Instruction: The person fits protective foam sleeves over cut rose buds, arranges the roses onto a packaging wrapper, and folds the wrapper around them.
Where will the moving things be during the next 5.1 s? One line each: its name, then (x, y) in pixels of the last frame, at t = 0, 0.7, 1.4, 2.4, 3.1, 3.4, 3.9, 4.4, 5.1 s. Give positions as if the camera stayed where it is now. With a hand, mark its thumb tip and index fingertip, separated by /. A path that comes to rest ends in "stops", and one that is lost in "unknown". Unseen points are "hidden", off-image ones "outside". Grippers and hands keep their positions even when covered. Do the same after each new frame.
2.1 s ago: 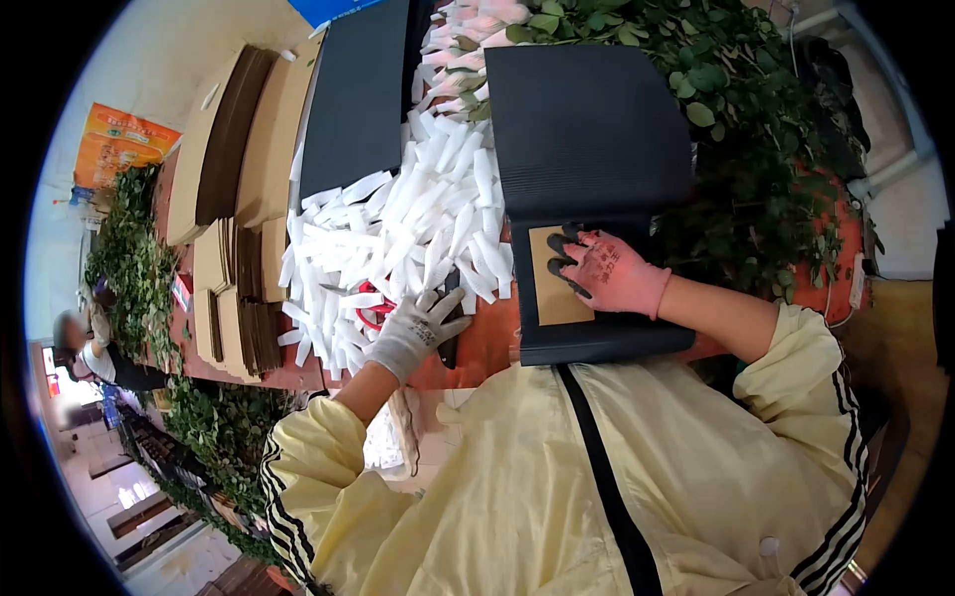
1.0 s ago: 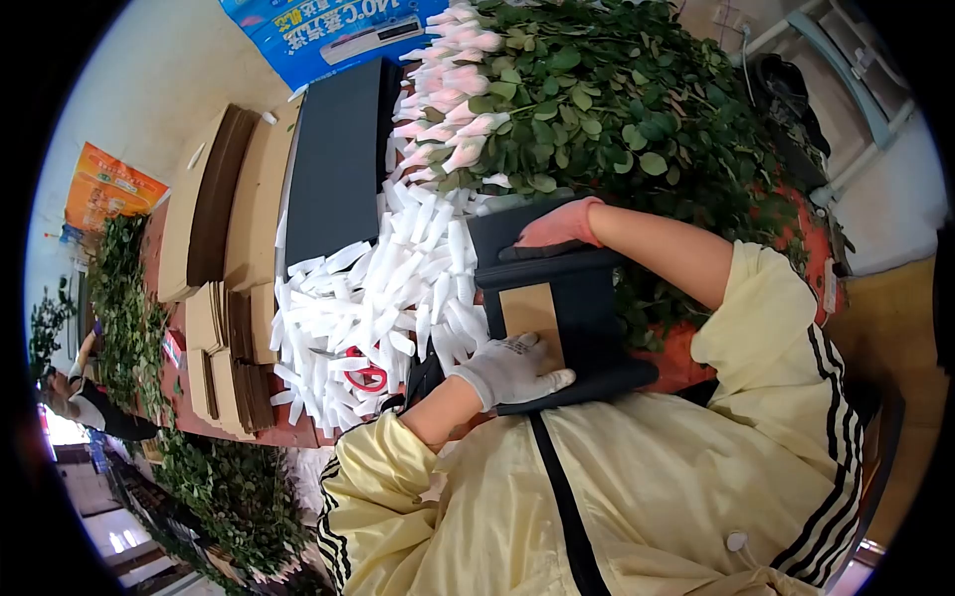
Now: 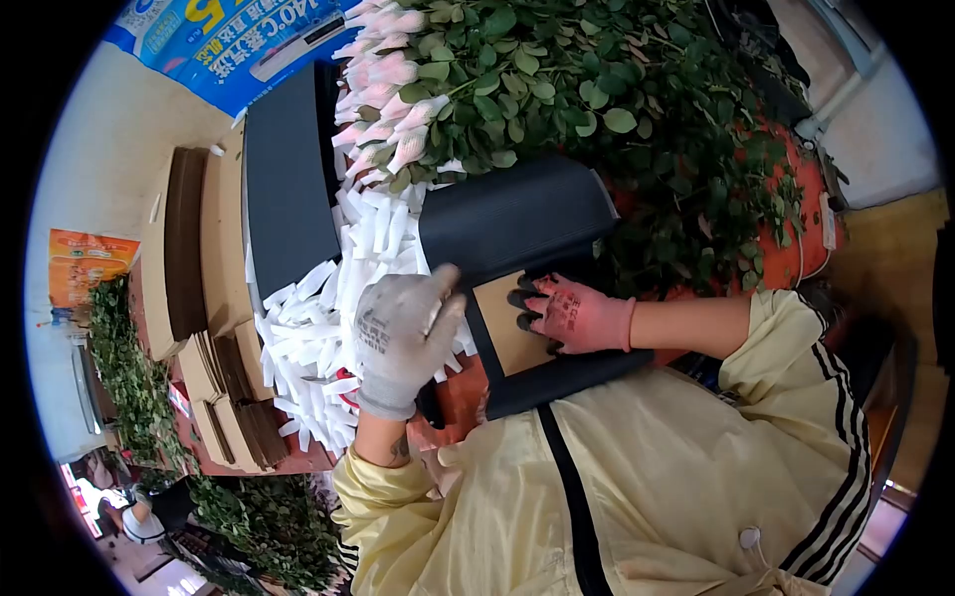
bunch of pink roses: (500, 127) (500, 127) (471, 110) (495, 52) outside outside hidden hidden (624, 24)
left hand: (456, 301)/(442, 267) (522, 251)/(502, 254) (445, 157)/(436, 140) (417, 47)/(422, 27) (479, 77)/(457, 35) (463, 78)/(450, 9) (467, 68)/(445, 17) (472, 30)/outside (678, 120)/outside
right hand: (560, 350)/(540, 322) (469, 110)/(454, 77) (482, 106)/(459, 73) (502, 53)/outside (542, 1)/outside outside unknown

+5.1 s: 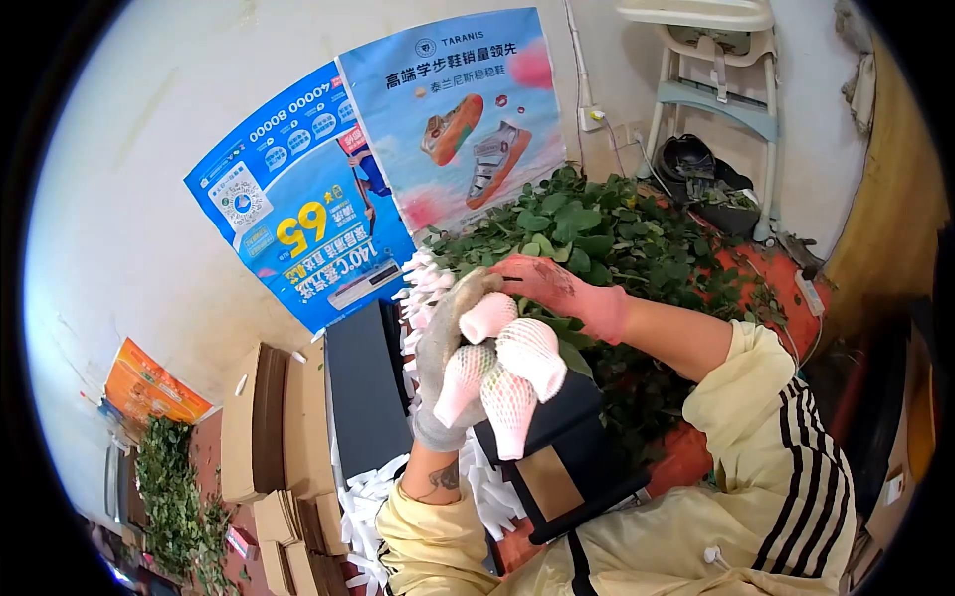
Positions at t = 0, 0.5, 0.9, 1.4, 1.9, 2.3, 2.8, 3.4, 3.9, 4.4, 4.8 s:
bunch of pink roses: (525, 310) (557, 332) (535, 328) (551, 291) (590, 287) (588, 294) (545, 337) (724, 65) (680, 393) (604, 450) (599, 451)
left hand: (527, 348)/(473, 277) (557, 359)/(533, 298) (539, 362)/(495, 291) (548, 323)/(493, 253) (569, 316)/(523, 244) (572, 324)/(518, 252) (527, 377)/(528, 334) (535, 530)/(539, 493) (523, 517)/(534, 502) (519, 489)/(528, 488) (531, 500)/(525, 487)
right hand: (522, 340)/(481, 289) (549, 346)/(506, 307) (532, 357)/(488, 294) (530, 307)/(490, 264) (570, 341)/(542, 272) (567, 345)/(537, 282) (547, 350)/(478, 318) (697, 84)/(684, 42) (647, 389)/(615, 381) (606, 472)/(584, 442) (603, 482)/(587, 471)

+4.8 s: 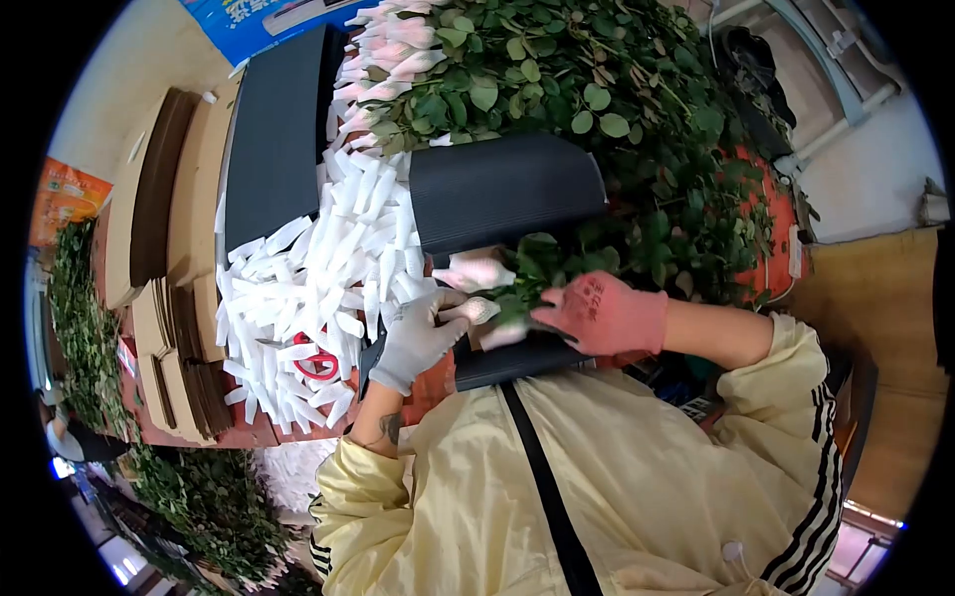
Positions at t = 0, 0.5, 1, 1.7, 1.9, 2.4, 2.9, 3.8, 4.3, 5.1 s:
bunch of pink roses: (552, 276) (553, 277) (560, 274) (580, 274) stops
single pink rose stem: (582, 313) (585, 281) (599, 277) (590, 311) (601, 327) (888, 306) hidden (729, 392) (667, 414) hidden
white foam net sleeve: (504, 335) (517, 307) (517, 313) (508, 351) (507, 365) hidden hidden (715, 391) (278, 268) hidden
left hand: (464, 320)/(458, 298) (478, 305)/(479, 307) (480, 313)/(482, 306) (500, 319)/(517, 323) (535, 315)/(548, 266) (515, 307)/(533, 259) (527, 313)/(537, 258) (710, 421)/(700, 372) (265, 269)/(288, 238) (432, 331)/(425, 300)
right hand: (571, 328)/(552, 305) (584, 307)/(568, 267) (605, 296)/(585, 254) (589, 327)/(570, 285) (602, 343)/(579, 296) unknown

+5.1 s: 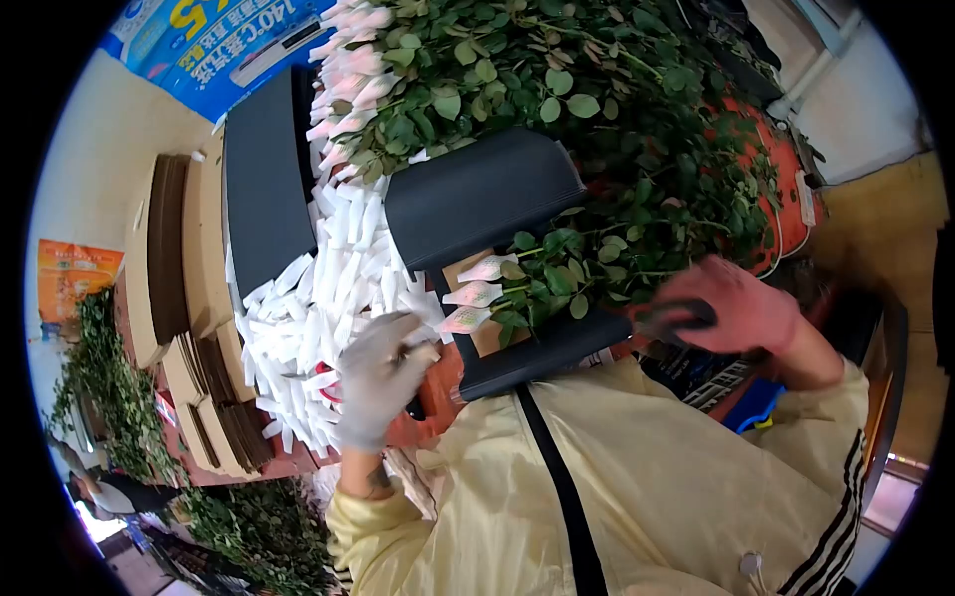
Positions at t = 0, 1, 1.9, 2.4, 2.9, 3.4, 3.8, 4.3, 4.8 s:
white foam net sleeve: (464, 319) (496, 338) (464, 380) (448, 401) stops
white foam net sleeve: (473, 294) (473, 294) (473, 294) (473, 294) (473, 294) (474, 299) (479, 316) (482, 317) hidden
left hand: (426, 347)/(415, 319) (480, 348)/(473, 339) (439, 325)/(438, 323) (463, 321)/(459, 322) (498, 352)/(498, 339) (501, 355)/(503, 343) (473, 327)/(470, 315) (452, 340)/(457, 329) (388, 342)/(384, 325)
right hand: (681, 335)/(658, 318) (545, 337)/(525, 315) (528, 323)/(530, 319) (529, 320)/(526, 315) (543, 312)/(520, 304) (516, 303)/(496, 272) (524, 309)/(501, 296) (526, 304)/(515, 292) (534, 304)/(523, 298)

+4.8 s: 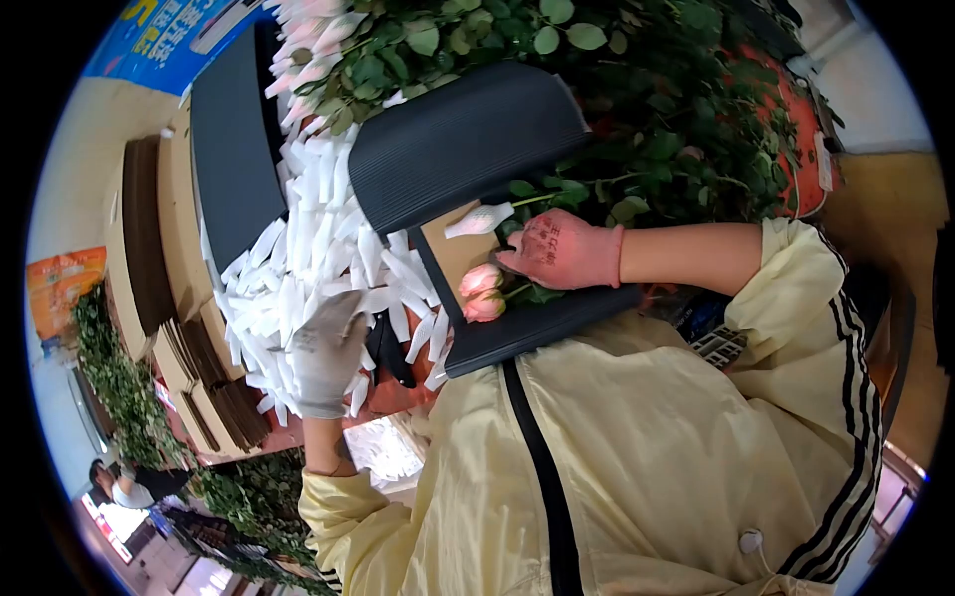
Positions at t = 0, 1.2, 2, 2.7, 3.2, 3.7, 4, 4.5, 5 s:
bunch of pink roses: (567, 238) (548, 238) (541, 258) (551, 252) (552, 254) (551, 262) (545, 251) (550, 252) (545, 258)
white foam net sleeve: (479, 221) (479, 221) (470, 232) (458, 259) hidden hidden hidden hidden hidden
left hand: (365, 316)/(361, 296) (453, 297)/(449, 293) (470, 310)/(477, 280) (442, 271)/(438, 262) (419, 297)/(413, 271) (462, 310)/(463, 285) (465, 331)/(475, 306) (463, 319)/(472, 285) (463, 320)/(470, 286)
right hand: (530, 264)/(517, 256) (526, 270)/(502, 251) (527, 235)/(507, 203) (504, 249)/(493, 236) (511, 249)/(490, 233) (506, 244)/(500, 237) (512, 301)/(497, 273) (512, 275)/(510, 260) (499, 253)/(489, 240)

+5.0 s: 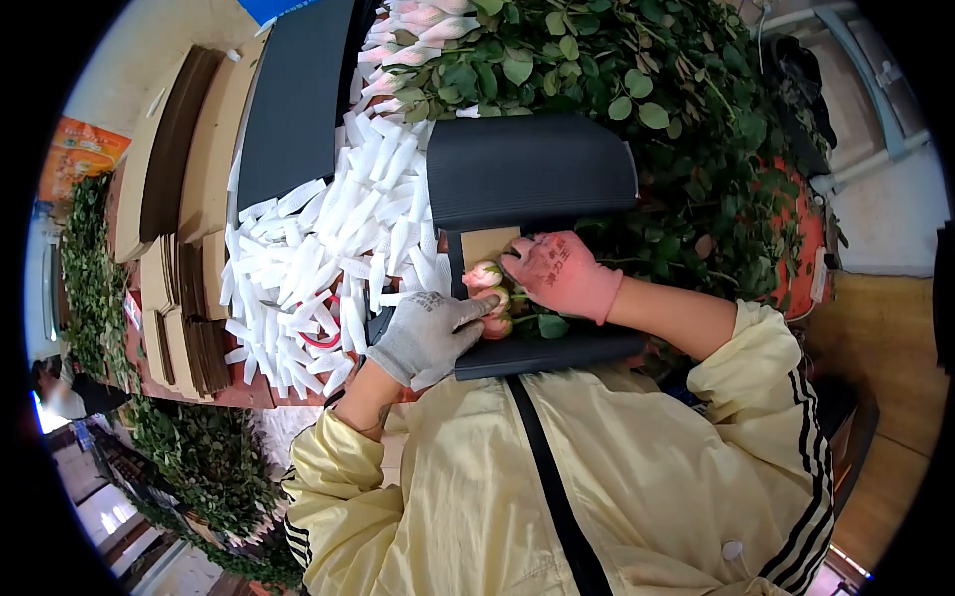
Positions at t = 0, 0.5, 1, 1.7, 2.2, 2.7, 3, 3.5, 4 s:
bunch of pink roses: (567, 295) (631, 280) (635, 286) (640, 289) (638, 272) (615, 276) (616, 275) (593, 279) (585, 284)
left hand: (480, 328)/(494, 300) (497, 308)/(502, 283) (511, 306)/(508, 288) (509, 305)/(501, 290) (507, 301)/(487, 298) (498, 294)/(480, 291) stops
right hand: (527, 280)/(520, 266) (560, 292)/(555, 268) (719, 291)/(719, 269) (708, 314)/(713, 282) (691, 314)/(695, 308) (586, 348)/(586, 331) (583, 355)/(586, 347) outside outside

